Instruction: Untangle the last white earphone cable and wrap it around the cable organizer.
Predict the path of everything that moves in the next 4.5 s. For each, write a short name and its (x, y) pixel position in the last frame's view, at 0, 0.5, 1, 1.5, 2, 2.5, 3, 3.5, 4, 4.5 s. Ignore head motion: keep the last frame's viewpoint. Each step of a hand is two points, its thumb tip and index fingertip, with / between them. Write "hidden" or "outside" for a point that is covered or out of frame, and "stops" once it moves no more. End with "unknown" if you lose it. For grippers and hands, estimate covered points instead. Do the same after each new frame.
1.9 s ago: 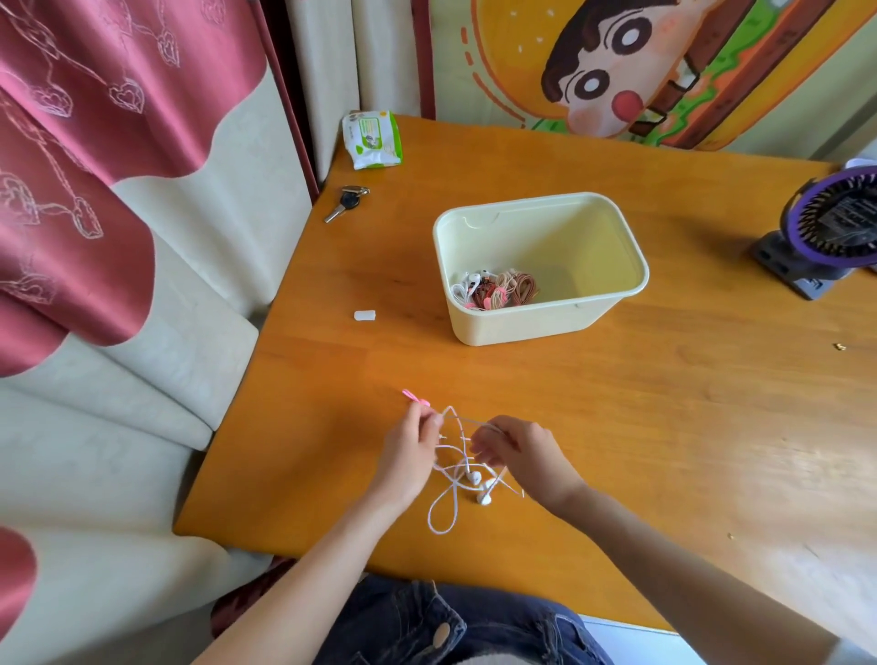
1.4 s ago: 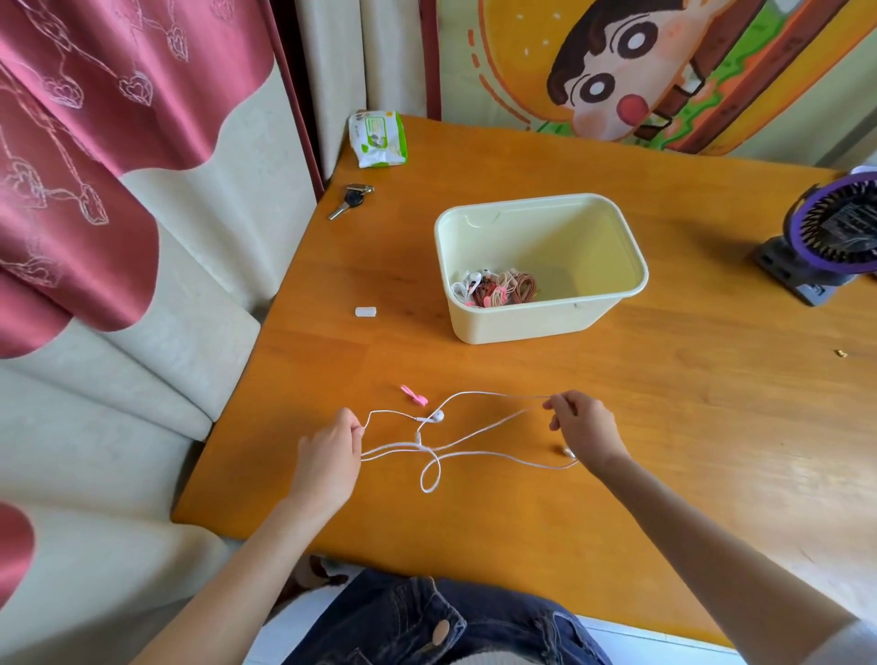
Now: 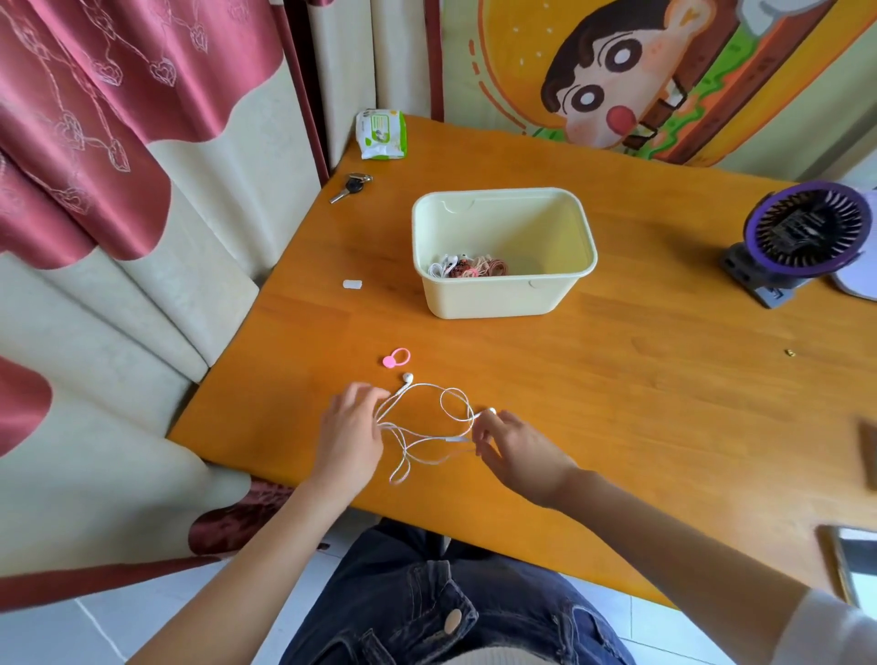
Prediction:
white wired earphones: (425, 426) (465, 437) (493, 446) (480, 450) (476, 446) (439, 421) (423, 441) (410, 458) (418, 439) (425, 465)
left hand: (370, 414)/(386, 392) (437, 390)/(440, 423) (428, 348)/(434, 354) (452, 361)/(461, 340) (477, 423)/(482, 459) (431, 407)/(436, 435) (425, 395)/(440, 415) (444, 395)/(475, 405) (403, 339)/(423, 336) (443, 398)/(458, 428)
right hand: (479, 434)/(474, 433) (537, 366)/(534, 371) (570, 395)/(552, 408) (507, 387)/(504, 419) (544, 318)/(531, 345) (550, 359)/(561, 341) (478, 387)/(476, 413) (482, 380)/(481, 403) (452, 404)/(442, 431) (449, 413)/(448, 433)

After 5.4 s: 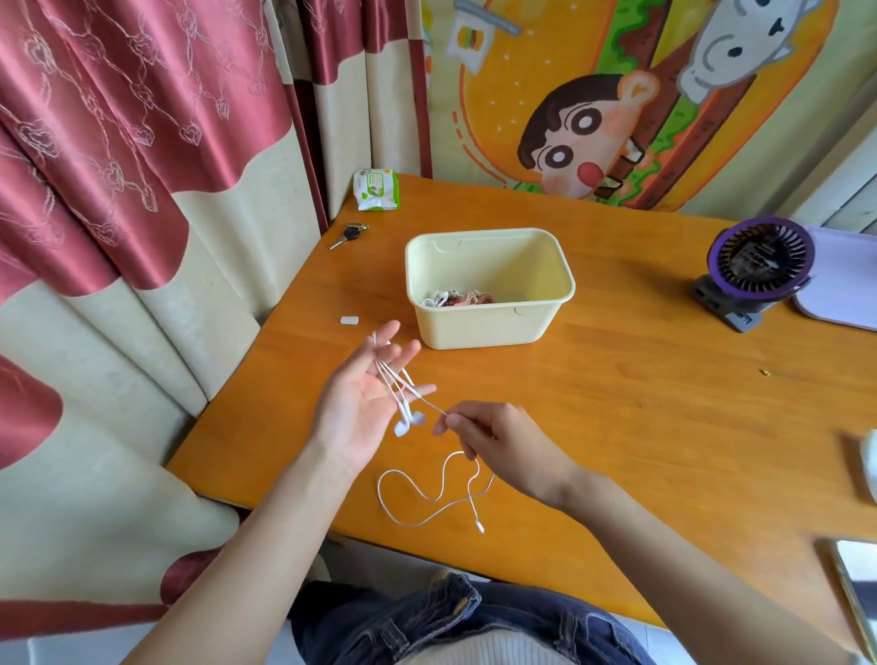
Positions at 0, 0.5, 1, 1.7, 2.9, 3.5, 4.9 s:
white wired earphones: (408, 409) (445, 440) (424, 407) (424, 449) (415, 436) (424, 415) (422, 470)
left hand: (379, 337)/(404, 324) (435, 415)/(455, 440) (410, 346)/(436, 330) (442, 419)/(458, 441) (413, 420)/(428, 437) (403, 370)/(438, 359) (429, 422)/(455, 434)
right hand: (451, 413)/(434, 434) (466, 386)/(462, 411) (445, 409)/(442, 442) (449, 418)/(449, 440) (455, 428)/(448, 445) (469, 416)/(464, 443) (438, 437)/(427, 405)

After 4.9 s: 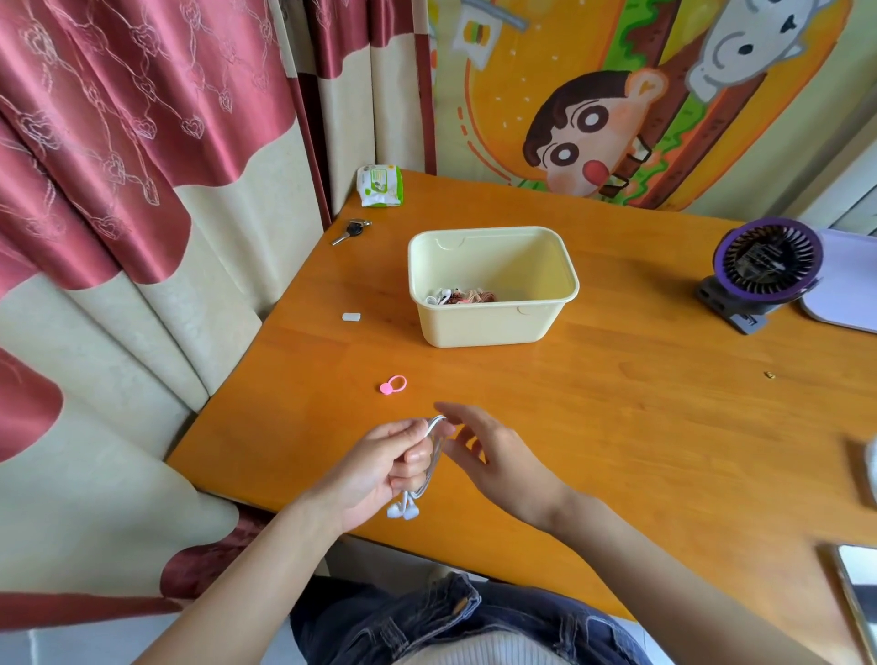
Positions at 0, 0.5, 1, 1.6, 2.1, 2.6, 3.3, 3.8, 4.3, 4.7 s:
white wired earphones: (422, 469) (372, 469) (331, 447) (372, 475) (409, 495) (399, 482) (393, 493) (429, 460) (439, 440) (453, 440)
pink silicone cable tie: (392, 385) (392, 385) (385, 392) (415, 433) (418, 443) (421, 454) (424, 432) (441, 423) (465, 439) (477, 458)
left hand: (430, 421)/(457, 434) (368, 429)/(393, 438) (327, 411)/(350, 416) (397, 445)/(393, 461) (429, 462)/(432, 475) (414, 447)/(417, 469) (437, 449)/(446, 480) (432, 435)/(432, 437) (452, 442)/(469, 439) (448, 444)/(446, 480)
right hand: (439, 436)/(428, 404) (436, 432)/(434, 410) (403, 411)/(386, 384) (408, 444)/(411, 436) (423, 473)/(427, 462) (432, 466)/(440, 468) (430, 441)/(433, 477) (443, 426)/(441, 455) (453, 409)/(436, 430) (466, 422)/(450, 441)

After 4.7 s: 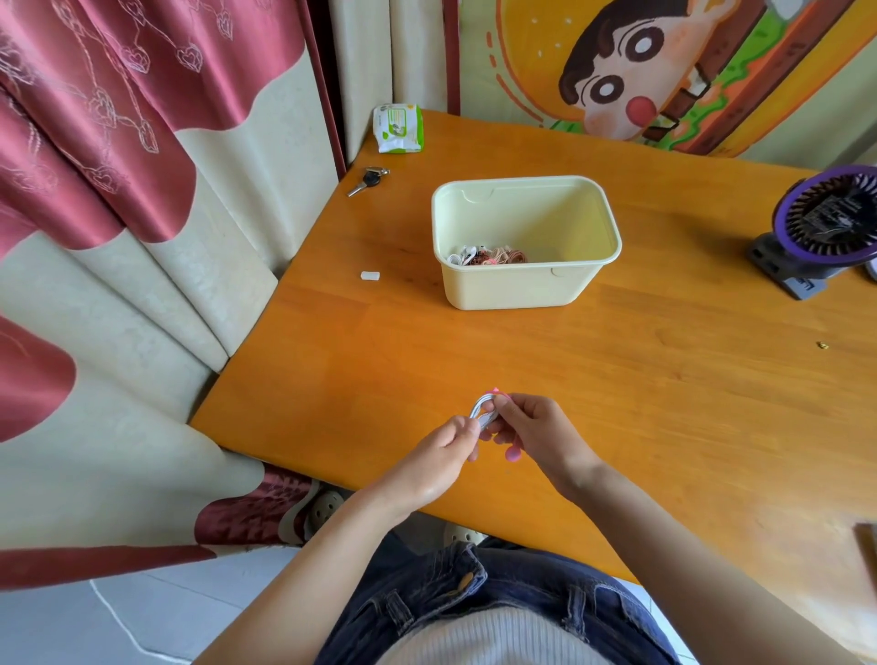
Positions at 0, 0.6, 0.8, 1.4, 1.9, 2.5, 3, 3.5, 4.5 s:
white wired earphones: (481, 413) (481, 434) (478, 445) (466, 463) (471, 466) (472, 406) (469, 445) (495, 423) (455, 425)
pink silicone cable tie: (507, 433) (464, 391) (468, 396) (471, 470) (466, 451) (465, 419) (463, 463) (481, 443) (464, 421)
left hand: (477, 417)/(474, 454) (446, 424)/(471, 421) (447, 430)/(469, 437) (465, 447)/(472, 462) (429, 467)/(449, 452) (452, 407)/(467, 425) (478, 439)/(471, 463) (484, 416)/(481, 447) (460, 413)/(469, 432)
right hand: (494, 393)/(477, 414) (467, 383)/(470, 421) (462, 394)/(477, 428) (467, 437)/(481, 473) (472, 435)/(470, 432) (471, 424)/(467, 423) (470, 445)/(466, 457) (482, 444)/(481, 461) (488, 433)/(480, 432)

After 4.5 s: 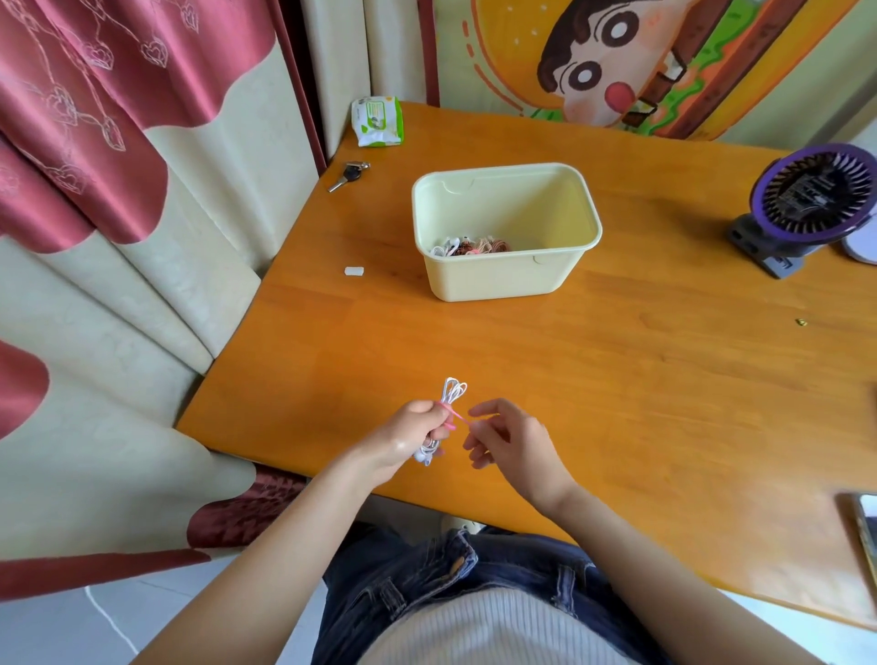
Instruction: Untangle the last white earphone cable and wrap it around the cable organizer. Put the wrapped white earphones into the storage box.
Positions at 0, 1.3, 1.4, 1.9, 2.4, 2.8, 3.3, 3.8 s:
white wired earphones: (443, 415) (444, 410) (447, 412) (458, 397) (462, 402) (455, 414) (461, 386) (467, 356)
pink silicone cable tie: (451, 411) (455, 413) (458, 410) (459, 410) (454, 412) (450, 416) (461, 386) (467, 356)
left hand: (447, 404)/(457, 423) (453, 397)/(473, 400) (458, 403)/(464, 415) (461, 406)/(462, 419) (470, 411)/(461, 430) (463, 424)/(452, 437) (478, 391)/(472, 384) (475, 361)/(467, 360)
right hand: (475, 423)/(468, 421) (460, 421)/(450, 400) (459, 419)/(455, 406) (470, 405)/(465, 414) (470, 418)/(476, 391) (460, 407)/(456, 411) (472, 385)/(466, 385) (476, 351)/(478, 352)

